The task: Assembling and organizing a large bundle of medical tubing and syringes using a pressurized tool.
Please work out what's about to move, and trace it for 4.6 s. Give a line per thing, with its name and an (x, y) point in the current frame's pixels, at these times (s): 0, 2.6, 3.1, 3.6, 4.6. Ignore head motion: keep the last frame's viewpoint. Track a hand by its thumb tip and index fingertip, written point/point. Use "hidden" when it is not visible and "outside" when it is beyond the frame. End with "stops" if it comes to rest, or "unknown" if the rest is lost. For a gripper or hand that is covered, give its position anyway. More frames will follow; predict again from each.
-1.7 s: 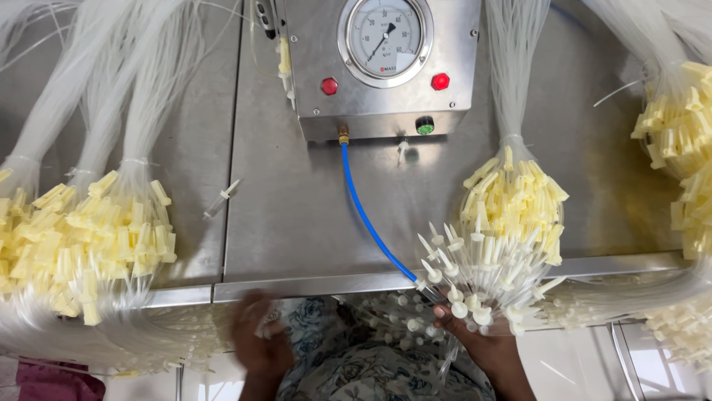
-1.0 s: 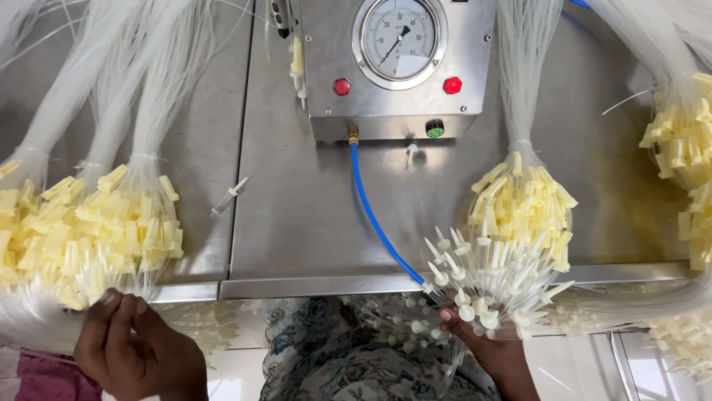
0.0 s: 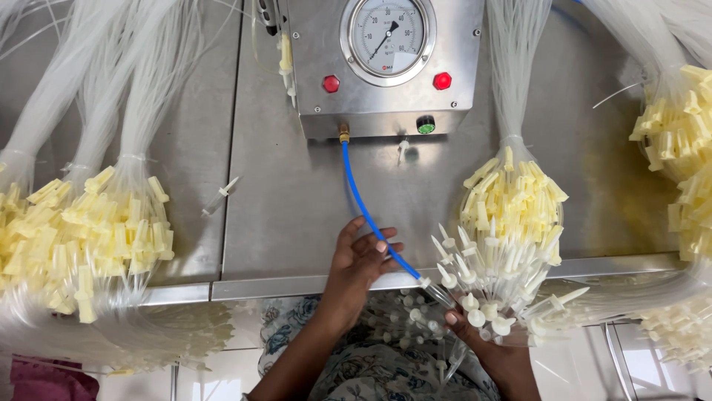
left hand: (380, 243)/(371, 219) (389, 247)/(386, 234) (391, 248)/(387, 235) (391, 247)/(389, 234) (389, 247)/(395, 247)

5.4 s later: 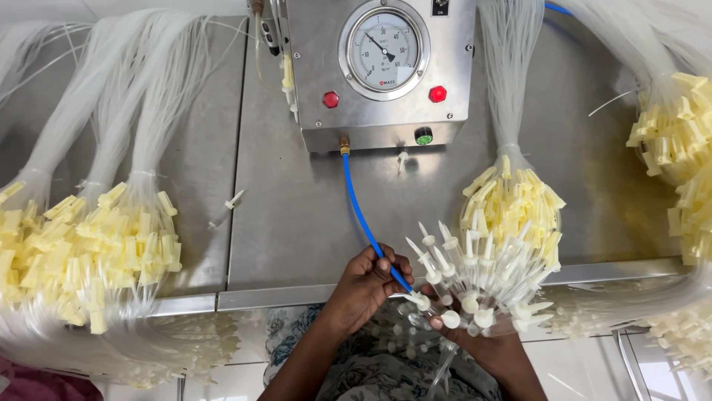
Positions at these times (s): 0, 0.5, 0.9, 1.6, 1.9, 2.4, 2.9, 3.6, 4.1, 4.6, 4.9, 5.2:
bundle of clear tubing with white spikes and yellow connectors: (493, 267) hidden hidden (498, 274) (501, 279) (502, 279) (468, 278) (503, 286) (502, 279) (501, 273) stops
left hand: (389, 257)/(393, 262) (387, 258)/(394, 261) (391, 266)/(393, 261) (390, 263)/(388, 259) (390, 264)/(387, 260) (391, 263)/(390, 260) (392, 270)/(385, 263) (394, 266)/(388, 259) (397, 271)/(390, 265) stops

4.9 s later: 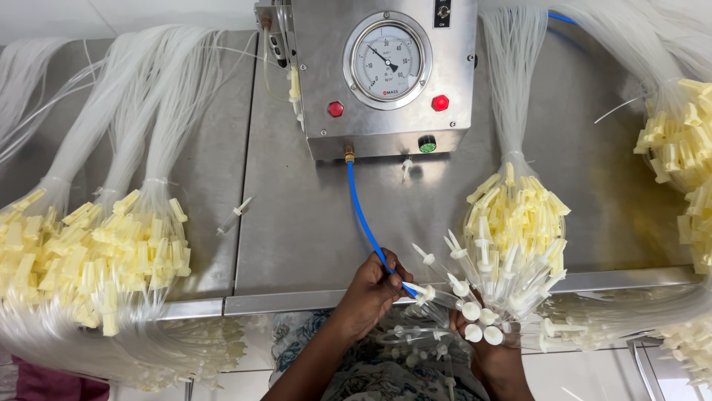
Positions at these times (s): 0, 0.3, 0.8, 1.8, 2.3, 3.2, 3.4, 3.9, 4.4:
bundle of clear tubing with white spikes and yellow connectors: (504, 274) (504, 275) (510, 283) (531, 293) (485, 274) (498, 284) (494, 287) (468, 281) (493, 279)
right hand: (459, 325)/(464, 325) (458, 327)/(463, 325) (471, 333)/(473, 323) (495, 328)/(493, 304) (448, 325)/(447, 305) (462, 334)/(468, 325) (455, 336)/(457, 328) (432, 321)/(436, 311) (457, 329)/(456, 313)

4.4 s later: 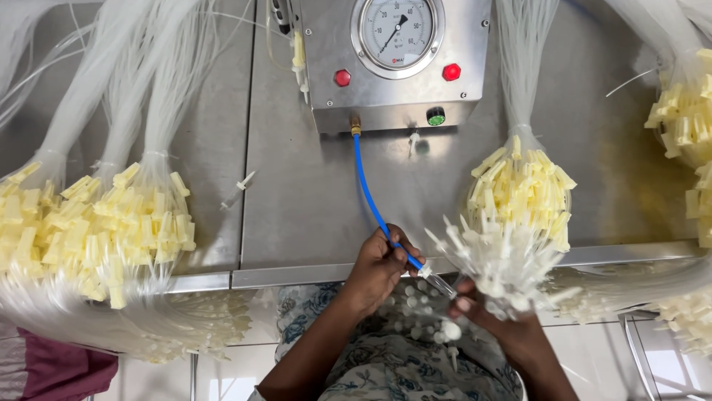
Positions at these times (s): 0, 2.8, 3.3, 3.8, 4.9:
right hand: (463, 305)/(462, 290) (469, 307)/(476, 298) unknown

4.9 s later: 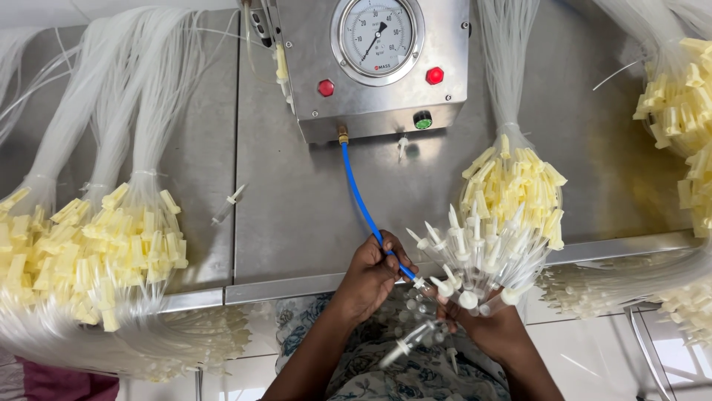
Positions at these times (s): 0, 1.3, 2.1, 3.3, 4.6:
bundle of clear tubing with white spikes and yellow connectors: (489, 250) (485, 249) (469, 240) (496, 254) (491, 252)
right hand: (444, 302)/(439, 286) (450, 292)/(450, 282) (421, 277)/(421, 280) (460, 313)/(466, 297) (456, 300)/(459, 289)

